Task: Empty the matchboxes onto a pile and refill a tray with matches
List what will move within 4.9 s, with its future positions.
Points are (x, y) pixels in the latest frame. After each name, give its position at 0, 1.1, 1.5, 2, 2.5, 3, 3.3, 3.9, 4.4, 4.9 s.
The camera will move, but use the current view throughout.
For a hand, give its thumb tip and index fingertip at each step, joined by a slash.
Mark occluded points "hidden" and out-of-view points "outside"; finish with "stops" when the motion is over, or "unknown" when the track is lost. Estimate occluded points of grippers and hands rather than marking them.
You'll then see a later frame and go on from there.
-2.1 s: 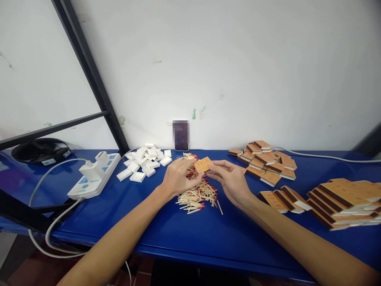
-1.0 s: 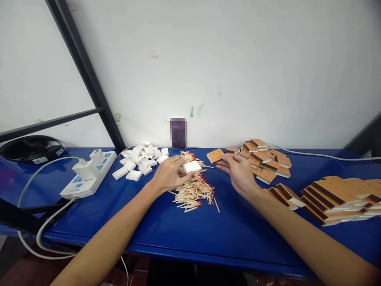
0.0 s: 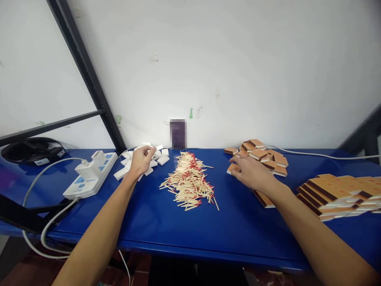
orange matchbox sleeve: (232, 168) (218, 165) (206, 164) (204, 167) (207, 165) (232, 152) (252, 148) (242, 153) hidden hidden
white matchbox tray: hidden (212, 169) (200, 165) (194, 169) (196, 166) (191, 160) (182, 151) (156, 155) hidden hidden
left hand: (155, 148)/(154, 155) (184, 166)/(192, 167) (189, 170)/(189, 173) (193, 173)/(197, 161) (194, 172)/(196, 161) (188, 164)/(186, 158) (177, 152)/(177, 152) (165, 156)/(163, 151) (184, 161)/(189, 156) (168, 153)/(176, 153)
right hand: (233, 166)/(230, 160) (216, 157)/(218, 161) (211, 159)/(212, 165) (208, 163)/(204, 164) (209, 159)/(207, 166) (236, 151)/(237, 148) (252, 150)/(249, 146) (238, 157)/(237, 154) (196, 214)/(186, 178) (186, 207)/(180, 175)

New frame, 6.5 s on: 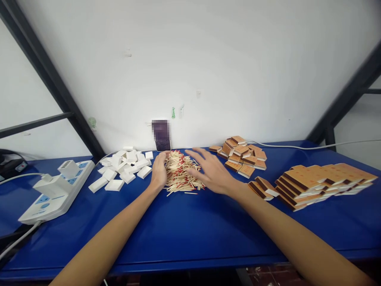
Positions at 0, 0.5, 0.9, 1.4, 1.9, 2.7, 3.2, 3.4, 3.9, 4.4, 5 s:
pile of red-tipped matches: (182, 172) (178, 176) (173, 175) (174, 181) stops
orange matchbox sleeve: (257, 189) (241, 194) (231, 189) (189, 165) (190, 168) (212, 162) (214, 162) (214, 162) hidden hidden hidden
white matchbox tray: hidden hidden hidden (185, 168) (181, 170) (154, 156) (141, 159) (149, 161) hidden hidden hidden
orange matchbox sleeve: (264, 188) (264, 188) (264, 188) (264, 188) (264, 188) (264, 188) (255, 201) (252, 205) (196, 166) (186, 166) (215, 158)
white matchbox tray: hidden hidden hidden hidden hidden hidden hidden hidden (194, 170) (179, 170) (164, 156)
left hand: (163, 154)/(171, 153) (181, 173)/(185, 172) (209, 218)/(210, 203) (183, 174)/(185, 161) (183, 171)/(186, 165) (153, 159)/(155, 155) (146, 158)/(147, 156) (153, 159)/(155, 157) (168, 168)/(172, 160) (180, 174)/(184, 164) (162, 159)/(164, 154)
right hand: (188, 170)/(187, 153) (244, 197)/(235, 185) (226, 187)/(220, 179) (191, 160)/(199, 160) (193, 163)/(195, 168) (215, 163)/(210, 159) (265, 203)/(252, 193) (261, 208)/(246, 194) (203, 165)/(208, 163) (193, 166)/(191, 167) (217, 161)/(217, 159)

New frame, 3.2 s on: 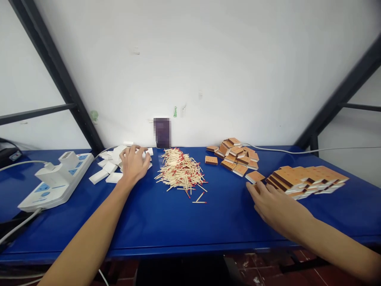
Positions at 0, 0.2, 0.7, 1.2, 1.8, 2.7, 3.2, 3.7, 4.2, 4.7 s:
white matchbox tray: (143, 154) (151, 156) hidden hidden hidden hidden hidden hidden hidden hidden
orange matchbox sleeve: (250, 194) (246, 196) (201, 159) (190, 160) (213, 156) (213, 156) (213, 156) (213, 156) hidden hidden
white matchbox tray: hidden hidden (195, 166) (180, 165) (166, 152) (149, 157) (150, 153) hidden hidden hidden
orange matchbox sleeve: (255, 177) (255, 177) (255, 177) (255, 177) (255, 177) hidden hidden (230, 185) (188, 152) (185, 160)
orange matchbox sleeve: (240, 170) (240, 170) (240, 170) (240, 170) (235, 171) (229, 172) (224, 167) (229, 170) stops
left hand: (148, 153)/(148, 151) (154, 154)/(156, 153) (170, 162)/(174, 155) (181, 168)/(185, 160) (164, 154)/(166, 149) (148, 162)/(153, 151) (155, 158)/(161, 154) (152, 153)/(159, 153) (170, 164)/(173, 155) (179, 168)/(183, 160)
right hand: (256, 198)/(246, 189) (253, 202)/(240, 189) (203, 161)/(208, 160) (194, 162)/(191, 162) (215, 159)/(215, 157) (235, 188)/(226, 181) (231, 187)/(221, 177) (228, 195)/(222, 194) (193, 153)/(198, 152) (193, 160)/(194, 160)

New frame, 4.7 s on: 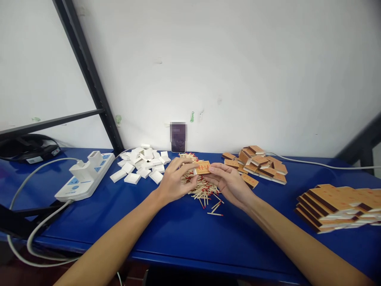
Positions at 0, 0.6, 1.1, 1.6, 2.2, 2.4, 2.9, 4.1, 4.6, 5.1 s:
orange matchbox sleeve: (202, 168) (208, 168) (239, 153) (235, 162) hidden hidden hidden hidden hidden hidden
white matchbox tray: (195, 171) (197, 173) (187, 160) (162, 153) (163, 160) (165, 161) hidden hidden hidden hidden
orange matchbox sleeve: hidden hidden hidden hidden (326, 198) (321, 198) (218, 174) (210, 174) (245, 153) (253, 172)
white matchbox tray: hidden hidden hidden hidden hidden hidden hidden (197, 174) (194, 168) (159, 158)
left hand: (195, 174)/(199, 166) (197, 176)/(201, 168) (185, 163)/(188, 158) (162, 154)/(162, 151) (165, 157)/(167, 159) (169, 159)/(171, 161) (189, 173)/(193, 155) (200, 180)/(200, 169) (194, 174)/(191, 167) (162, 160)/(158, 153)
right hand: (209, 167)/(210, 167) (213, 165)/(212, 169) (244, 157)/(239, 149) (233, 168)/(227, 159) (312, 207)/(300, 192) (331, 210)/(297, 186) (213, 180)/(216, 167) (210, 174)/(212, 169) (251, 152)/(244, 146) (248, 183)/(244, 177)

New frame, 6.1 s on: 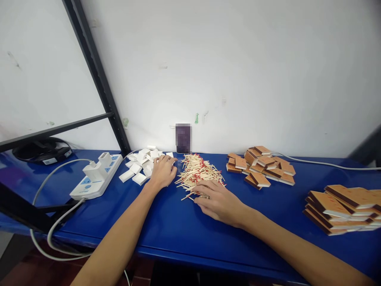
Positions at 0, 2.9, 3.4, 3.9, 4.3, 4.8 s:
pile of red-tipped matches: (199, 174) (205, 180) stops
orange matchbox sleeve: hidden (239, 172) (233, 173) (232, 176) (232, 172) (227, 167)
white matchbox tray: hidden (237, 175) (236, 170) (234, 174) (238, 172) (226, 173)
left hand: (173, 165)/(177, 161) (179, 159)/(183, 158) (135, 149)/(137, 153) unknown
right hand: (199, 203)/(197, 204) (237, 173)/(229, 170) (236, 170)/(227, 168) (233, 173)/(226, 172) (235, 168)/(228, 166) (233, 161)/(225, 160)

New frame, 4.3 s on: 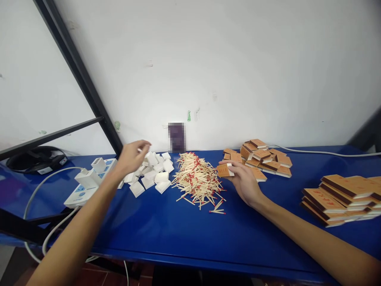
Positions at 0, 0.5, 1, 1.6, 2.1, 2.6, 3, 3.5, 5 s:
orange matchbox sleeve: (224, 170) (220, 166) (216, 169) (219, 167) (248, 151) (251, 160) (249, 166) stops
white matchbox tray: (231, 170) (219, 171) (208, 172) (201, 173) (182, 159) (161, 163) (176, 163) (179, 162) hidden
left hand: (148, 146)/(150, 147) (172, 174)/(173, 169) (193, 176)/(190, 175) (197, 180)/(195, 170) (179, 164)/(176, 159) (165, 162)/(160, 157) (171, 166)/(174, 160) (178, 167)/(177, 168) (202, 178)/(201, 164)
right hand: (228, 166)/(221, 164) (225, 158)/(217, 158) (221, 162)/(217, 161) (222, 162)/(222, 159) (259, 152)/(249, 149) (250, 158)/(248, 158) (271, 165)/(264, 155) unknown

